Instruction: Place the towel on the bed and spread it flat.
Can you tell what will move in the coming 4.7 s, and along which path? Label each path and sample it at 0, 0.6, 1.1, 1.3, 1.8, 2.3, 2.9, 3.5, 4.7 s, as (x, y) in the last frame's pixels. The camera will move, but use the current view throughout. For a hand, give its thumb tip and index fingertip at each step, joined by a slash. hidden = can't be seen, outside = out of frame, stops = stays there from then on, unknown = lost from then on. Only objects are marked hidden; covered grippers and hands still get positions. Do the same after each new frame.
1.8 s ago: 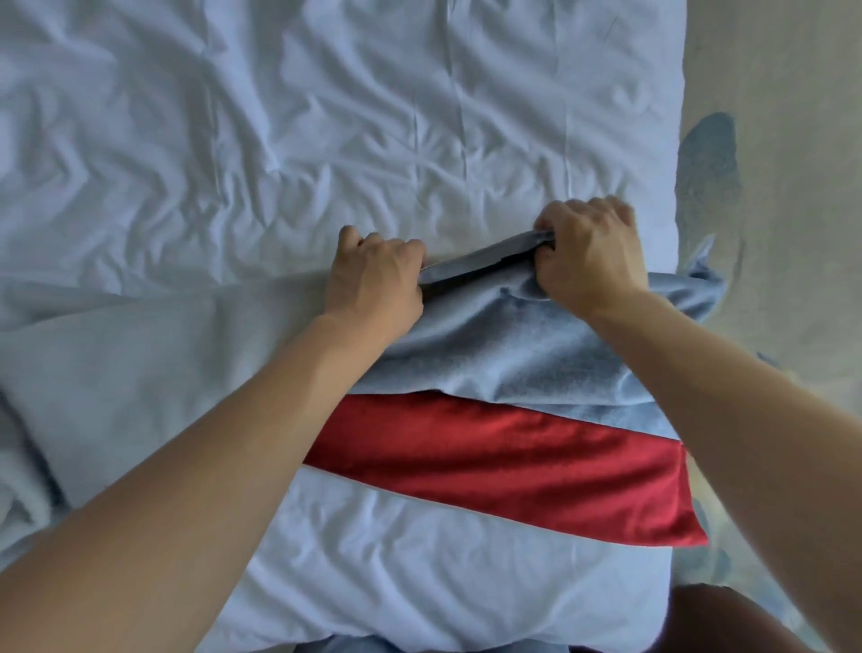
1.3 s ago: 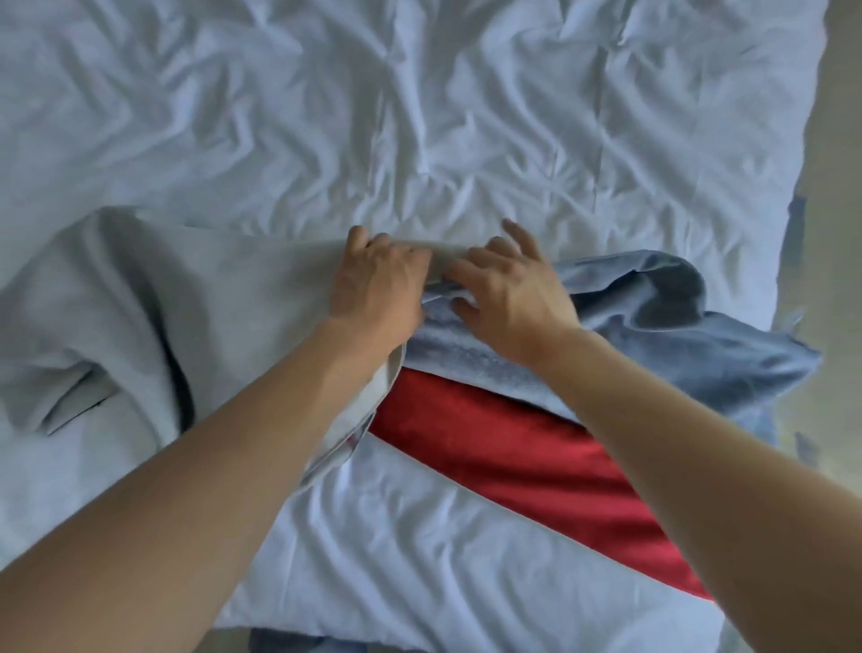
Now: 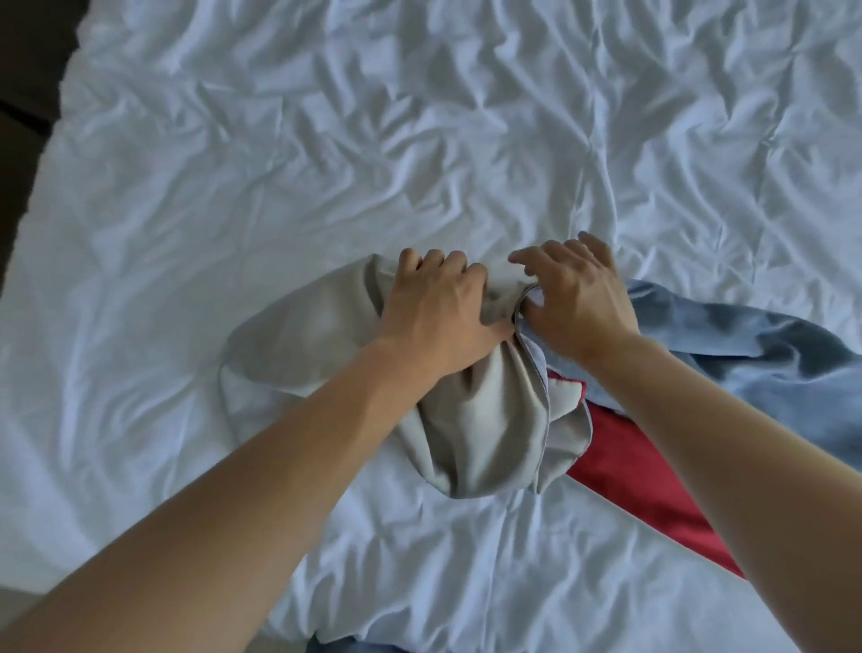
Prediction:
blue towel with red stripe and grey backing: (552, 384) (525, 374) (517, 372) (499, 369) (462, 319) (451, 311) (485, 323) (602, 376) (260, 274)
left hand: (515, 312)/(475, 286) (433, 411)/(411, 359) (397, 328)/(385, 328) (327, 247)/(318, 263) (382, 347)/(355, 282) (268, 219)/(261, 227) (285, 222)/(284, 197) (512, 409)/(500, 413) outside
right hand: (541, 296)/(524, 268) (505, 281)/(487, 285) (507, 279)/(493, 280) (459, 277)/(457, 250) (401, 218)/(399, 226) (354, 223)/(356, 199) (422, 257)/(441, 230) (519, 321)/(524, 329) (162, 243)/(151, 217)

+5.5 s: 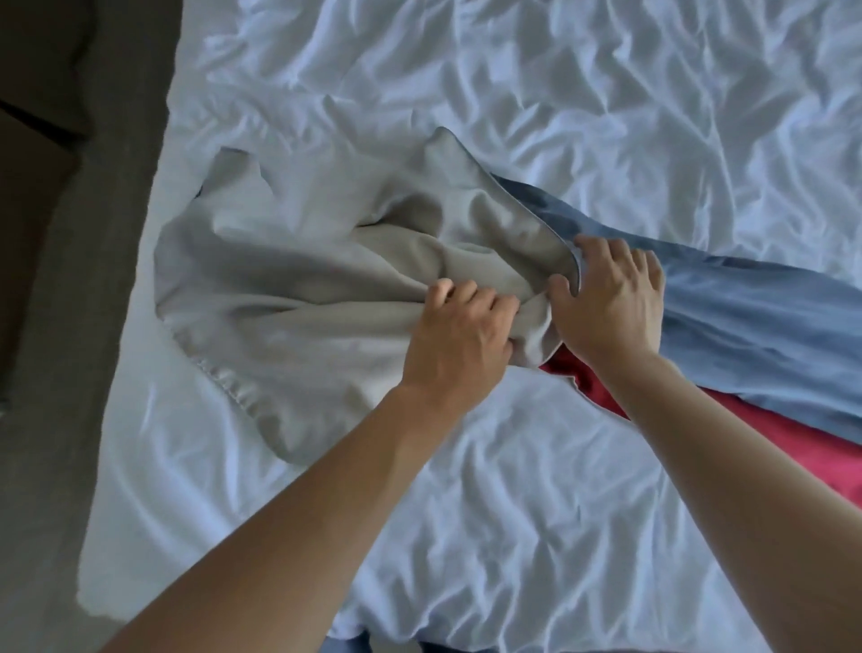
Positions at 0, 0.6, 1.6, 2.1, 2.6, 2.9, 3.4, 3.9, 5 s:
blue towel with red stripe and grey backing: (593, 323) (560, 275) (370, 197) (343, 181) (324, 185) (326, 179) (328, 213) (342, 227) (316, 221)
left hand: (504, 341)/(501, 327) (314, 195)/(303, 218) (98, 159)/(122, 197) (122, 235)/(118, 196) (87, 215)/(63, 235) (101, 311)/(96, 304) (123, 317)/(101, 361) (39, 335)/(41, 332) (109, 276)/(116, 304)
right hand: (564, 278)/(580, 245) (425, 230)/(408, 174) (263, 168)/(268, 168) (245, 153)/(249, 152) (167, 195)/(151, 147) (167, 191)/(166, 157) (160, 217)/(160, 191) (164, 228)/(158, 199) (170, 236)/(174, 234)

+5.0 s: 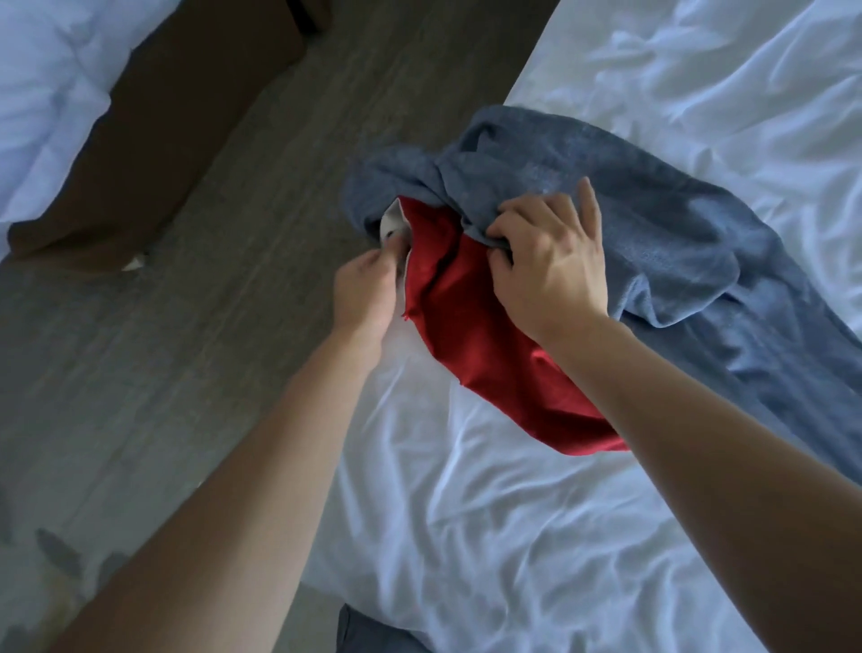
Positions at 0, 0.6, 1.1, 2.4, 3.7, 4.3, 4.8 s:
blue towel with red stripe and grey backing: (700, 310) (736, 360) (829, 474) outside outside outside outside
left hand: (407, 241)/(404, 275) (310, 284)/(292, 268) (682, 487)/(689, 468) outside outside outside outside
right hand: (507, 240)/(502, 234) (521, 315)/(519, 267) (718, 510)/(737, 474) outside outside outside outside

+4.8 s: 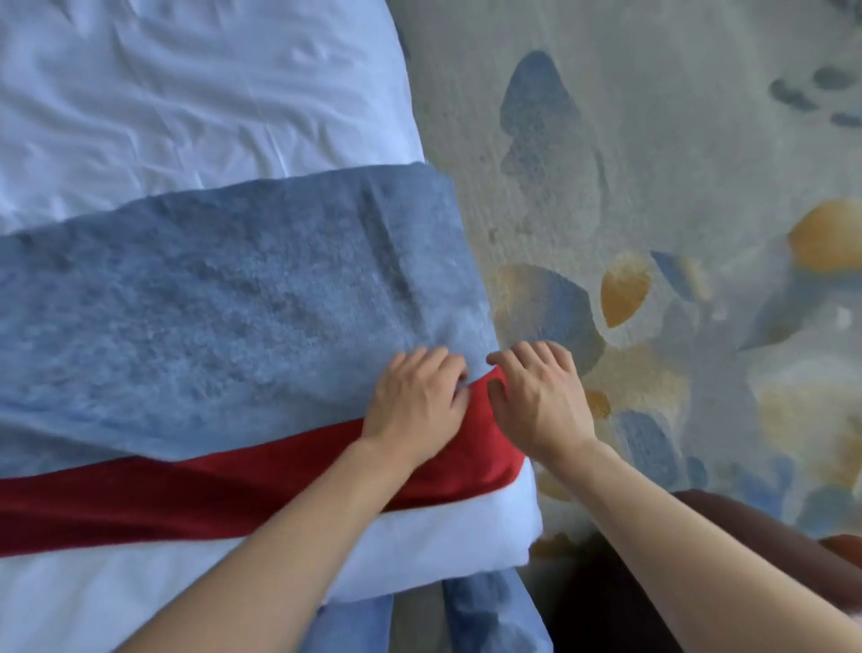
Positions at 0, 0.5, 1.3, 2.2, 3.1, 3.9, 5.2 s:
blue towel with red stripe and grey backing: (202, 364) (156, 301) (206, 330) (274, 262) (190, 258) (187, 284) (267, 352)
left hand: (463, 388)/(456, 385) (340, 182)/(339, 167) (366, 202)/(363, 203) (366, 88)/(371, 95) (343, 102)/(335, 114) (407, 289)/(400, 289) (459, 449)/(461, 450)
right hand: (503, 379)/(501, 368) (396, 168)/(397, 162) (412, 203)/(412, 206) (397, 100)/(403, 104) (368, 99)/(372, 106) (433, 235)/(430, 221) (499, 450)/(498, 445)

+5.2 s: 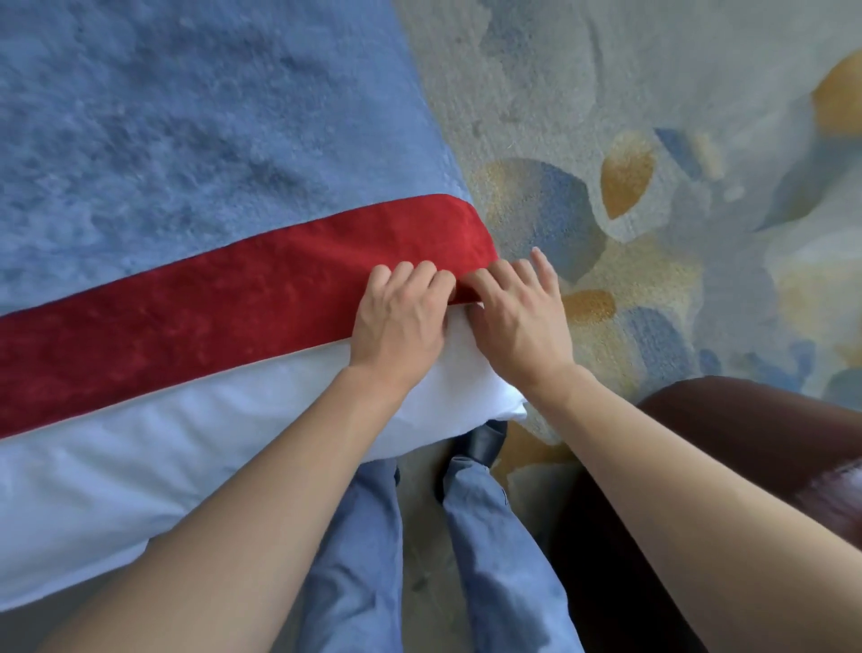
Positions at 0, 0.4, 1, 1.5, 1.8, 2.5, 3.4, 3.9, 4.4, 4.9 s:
blue towel with red stripe and grey backing: (189, 182) (76, 233) outside outside outside outside outside outside outside outside
left hand: (435, 299)/(438, 302) (385, 304)/(396, 309) (92, 414)/(105, 417) outside outside outside outside outside outside outside
right hand: (483, 302)/(481, 298) (464, 299)/(465, 292) (214, 372)/(215, 383) outside outside outside outside outside outside outside

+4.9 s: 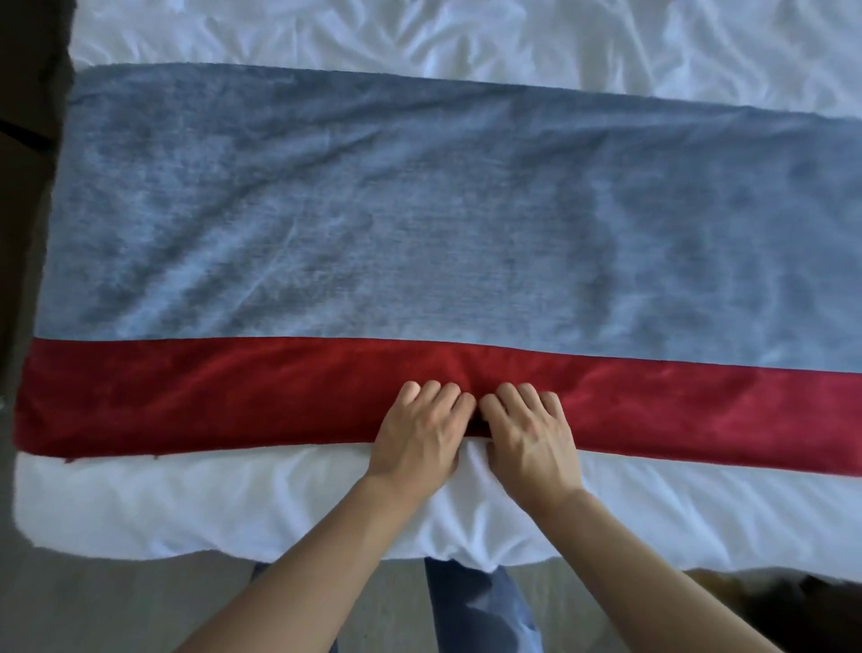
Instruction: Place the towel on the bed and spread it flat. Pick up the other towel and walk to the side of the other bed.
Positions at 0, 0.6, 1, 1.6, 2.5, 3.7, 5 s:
blue towel with red stripe and grey backing: (498, 276) (474, 285) (502, 267) (502, 267) (502, 267) (502, 267) hidden
left hand: (440, 426)/(454, 426) (476, 469)/(480, 474) (519, 327)/(511, 288) (492, 225)/(497, 169) (480, 170)/(448, 113) unknown
right hand: (508, 419)/(496, 423) (517, 478)/(514, 480) (524, 329)/(529, 287) (538, 210)/(543, 157) (555, 179)/(563, 122) unknown

